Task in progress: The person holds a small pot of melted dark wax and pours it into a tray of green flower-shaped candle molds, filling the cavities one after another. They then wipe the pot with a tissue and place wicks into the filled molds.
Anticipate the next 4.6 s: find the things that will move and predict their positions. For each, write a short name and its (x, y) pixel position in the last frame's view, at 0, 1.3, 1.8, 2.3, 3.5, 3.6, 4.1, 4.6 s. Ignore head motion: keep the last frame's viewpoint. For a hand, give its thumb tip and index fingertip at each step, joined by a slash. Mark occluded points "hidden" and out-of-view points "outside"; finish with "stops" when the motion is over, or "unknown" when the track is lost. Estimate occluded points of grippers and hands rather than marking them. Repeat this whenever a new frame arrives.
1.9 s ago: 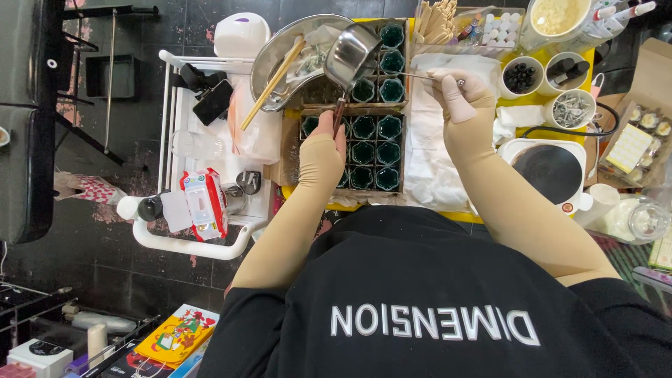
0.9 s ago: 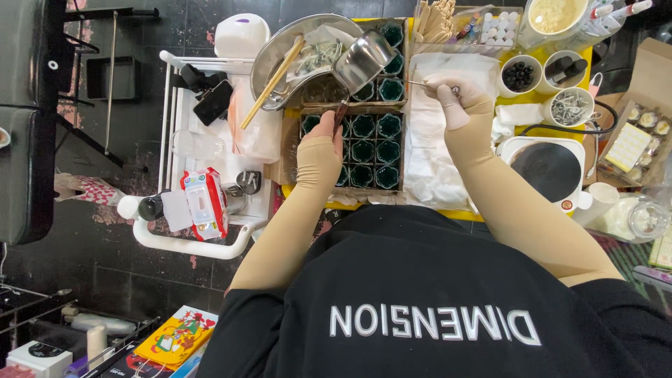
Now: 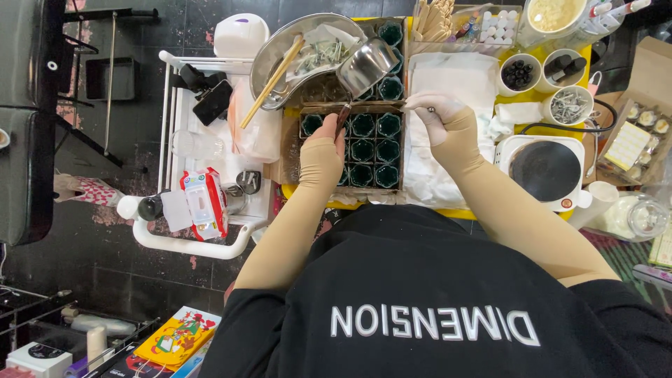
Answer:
small steel pot with wooden handle: (368, 68) (370, 90) (370, 106) (284, 149) (143, 191) stops
long thin metal stirring spoon: (410, 106) (453, 133) (450, 151) (414, 175) stops
left hand: (343, 130)/(339, 122) (345, 151)/(353, 147) (345, 169)/(353, 164) (284, 212)/(292, 205) (152, 250)/(163, 242) stops
right hand: (417, 110)/(411, 107) (462, 182)/(449, 168) (443, 203)/(432, 185) (417, 191)/(421, 186) (260, 132)/(268, 131) (263, 132)/(270, 132) (269, 132)/(268, 130) (234, 138)/(234, 129)

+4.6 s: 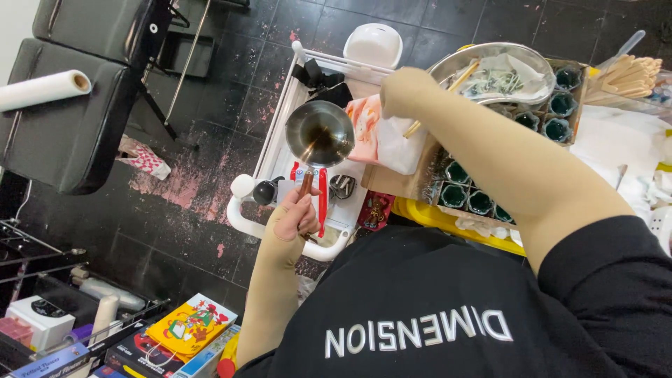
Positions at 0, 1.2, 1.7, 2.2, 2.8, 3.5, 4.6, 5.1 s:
small steel pot with wooden handle: (319, 134) (341, 126) (467, 123) (590, 149) (657, 160) (651, 155) (651, 152) (646, 165)
white tissue: (393, 118) (438, 63) (618, 149) outside outside (633, 167) (621, 160) (630, 171)
left hand: (308, 198)/(316, 192) (320, 192)/(330, 188) (410, 185)/(419, 177) (523, 212)/(522, 204) (589, 221)/(587, 210) (582, 215)/(574, 204) (578, 209)/(574, 193) (571, 214)/(567, 203)
right hand: (389, 117)/(389, 108) (482, 3)/(472, 4) (615, 182)/outside outside outside (633, 199)/(603, 173) (612, 191)/(599, 175) (631, 210)/(606, 182)

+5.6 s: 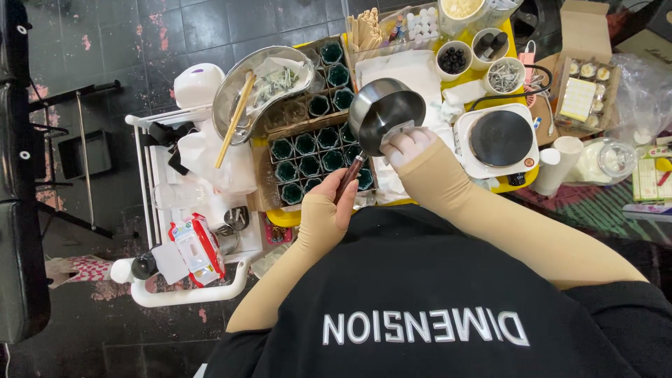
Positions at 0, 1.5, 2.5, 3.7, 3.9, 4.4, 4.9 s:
small steel pot with wooden handle: (386, 116) (355, 93) (373, 100) (369, 109) stops
white tissue: (397, 132) (395, 152) (395, 118) (400, 116) (382, 115) (374, 134) (378, 134)
left hand: (355, 185)/(354, 173) (339, 168)/(342, 158) (351, 174)/(352, 161) (347, 181)/(346, 167) (348, 183)/(347, 170) (349, 186)/(342, 168) (348, 181)/(344, 168)
right hand: (397, 165)/(385, 146) (392, 162)/(390, 145) (405, 152)/(387, 129) (409, 141)/(394, 125) (389, 147)/(375, 129) (371, 146)/(371, 142) (392, 157)/(372, 138)

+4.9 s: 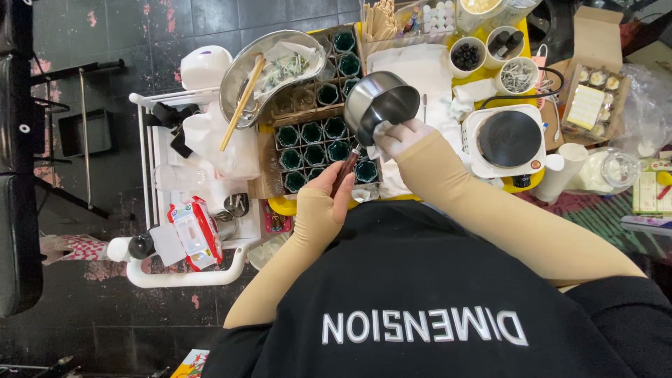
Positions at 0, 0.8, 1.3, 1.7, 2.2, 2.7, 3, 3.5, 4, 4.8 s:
small steel pot with wooden handle: (381, 107) (403, 105) (429, 107) (430, 114) (315, 184) (238, 277) (218, 286) (170, 314) outside (127, 340)
white tissue: (384, 132) (440, 116) (460, 116) (438, 146) (410, 200) (270, 280) (244, 315) (177, 309) (258, 290) hidden
left hand: (352, 177)/(348, 164) (378, 171)/(382, 162) (402, 168)/(412, 163) (410, 180)/(418, 173) (311, 254)/(324, 244) (238, 348)/(251, 342) (227, 356)/(238, 352) outside outside outside/(161, 376)
right hand: (396, 155)/(378, 136) (454, 118)/(459, 104) (470, 133)/(461, 105) (443, 159)/(437, 150) (424, 200)/(412, 193) (280, 289)/(278, 279) (251, 321)/(240, 324) (179, 308)/(177, 308) (255, 292)/(261, 286) (250, 278)/(246, 273)

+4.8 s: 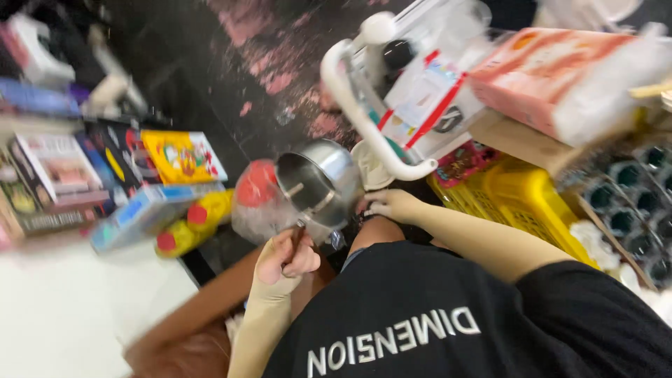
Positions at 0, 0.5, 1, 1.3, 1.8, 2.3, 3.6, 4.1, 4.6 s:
small steel pot with wooden handle: (318, 184) (495, 216) (630, 244) outside outside outside outside stops
left hand: (282, 240)/(305, 244) (422, 281)/(439, 277) (597, 311)/(593, 307) (666, 341)/(660, 339) outside outside outside (643, 177)/(632, 155) (649, 184)/(656, 162)
right hand: (374, 209)/(370, 197) (498, 287)/(490, 267) (630, 352)/(626, 351) (640, 310)/(639, 303) outside outside outside outside outside

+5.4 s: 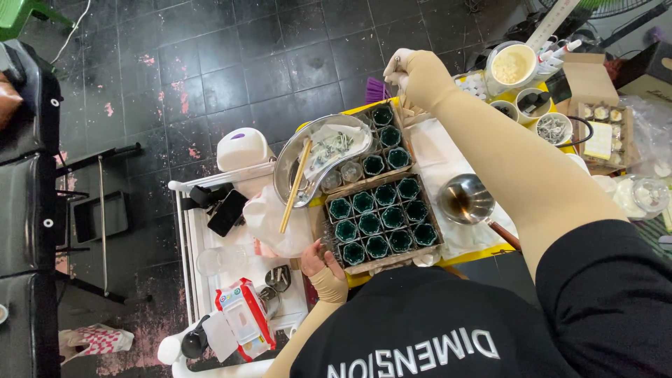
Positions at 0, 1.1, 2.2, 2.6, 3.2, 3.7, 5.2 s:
long thin metal stirring spoon: (394, 77) (396, 78) (395, 84) (395, 87) (388, 81) (390, 81) (411, 92)
right hand: (391, 78)/(388, 76) (393, 73)/(393, 68) (393, 85)/(396, 82) (390, 88)/(392, 86) (382, 84)/(384, 82) (383, 82)/(387, 81) (404, 97)/(401, 94)

